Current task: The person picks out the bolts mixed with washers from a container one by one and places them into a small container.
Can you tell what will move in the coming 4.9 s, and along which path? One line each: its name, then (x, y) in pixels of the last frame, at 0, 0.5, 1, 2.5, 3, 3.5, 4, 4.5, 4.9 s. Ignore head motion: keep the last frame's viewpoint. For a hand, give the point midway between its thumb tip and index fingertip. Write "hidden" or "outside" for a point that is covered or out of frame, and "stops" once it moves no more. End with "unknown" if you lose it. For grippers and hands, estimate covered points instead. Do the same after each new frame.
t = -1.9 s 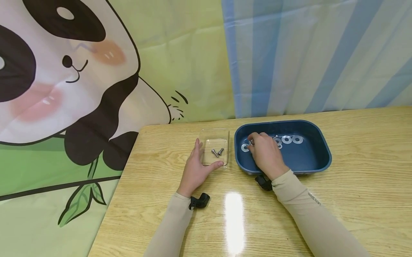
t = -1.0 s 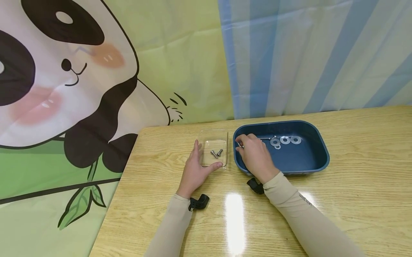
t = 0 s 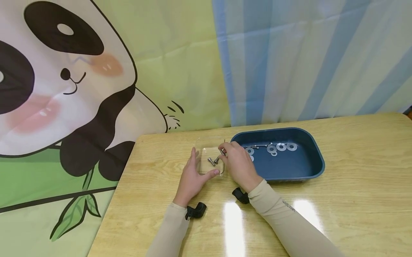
small silver bolt: (223, 152) (218, 157) (216, 162) hidden hidden hidden hidden hidden hidden
right hand: (217, 153) (212, 158) (213, 163) (242, 158) (242, 159) (244, 161) (244, 160) (243, 155) (241, 152)

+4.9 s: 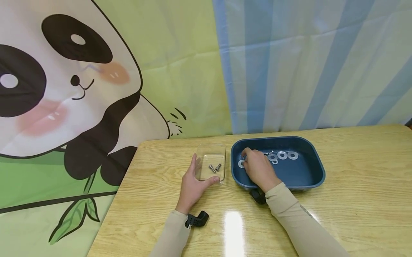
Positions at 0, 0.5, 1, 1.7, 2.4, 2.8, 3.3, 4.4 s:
small silver bolt: (245, 158) (243, 155) (238, 155) (232, 154) (225, 158) (221, 162) (219, 165) (219, 168)
right hand: (241, 158) (239, 157) (234, 157) (228, 156) (221, 159) (217, 163) (217, 165) (216, 167)

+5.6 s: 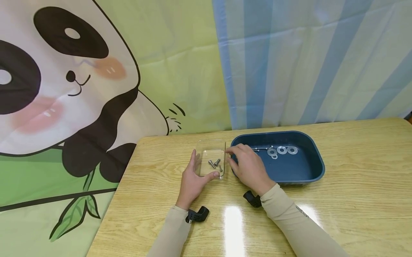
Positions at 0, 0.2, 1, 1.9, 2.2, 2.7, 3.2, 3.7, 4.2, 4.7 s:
right hand: (225, 157) (228, 156) (238, 153) (247, 151) (250, 152) (251, 156) stops

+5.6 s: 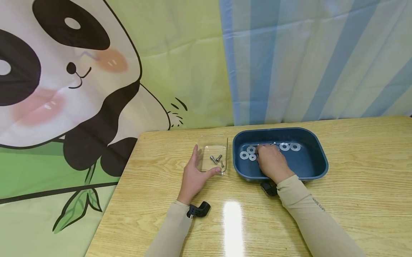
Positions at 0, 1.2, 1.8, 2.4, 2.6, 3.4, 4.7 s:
small silver bolt: hidden (256, 150) (255, 146) (248, 145) (245, 146) (233, 150) (221, 156)
right hand: (256, 155) (257, 151) (254, 146) (245, 146) (242, 147) (230, 151) (217, 157)

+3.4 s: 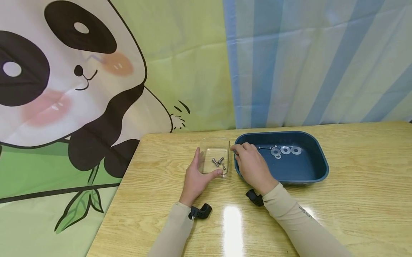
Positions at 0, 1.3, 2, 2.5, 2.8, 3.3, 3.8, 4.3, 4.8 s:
small silver bolt: (235, 152) (223, 158) (222, 160) (222, 160) (222, 161) hidden hidden hidden hidden
right hand: (232, 154) (219, 159) (219, 159) (219, 160) (219, 160) (222, 157) (227, 153) (236, 151) (241, 148)

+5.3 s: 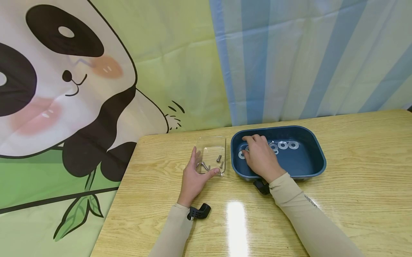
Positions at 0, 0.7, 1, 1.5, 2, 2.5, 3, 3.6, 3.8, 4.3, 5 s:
right hand: (242, 145) (243, 147) (245, 148) (246, 151) (251, 153) (255, 151) (255, 153) (251, 154) stops

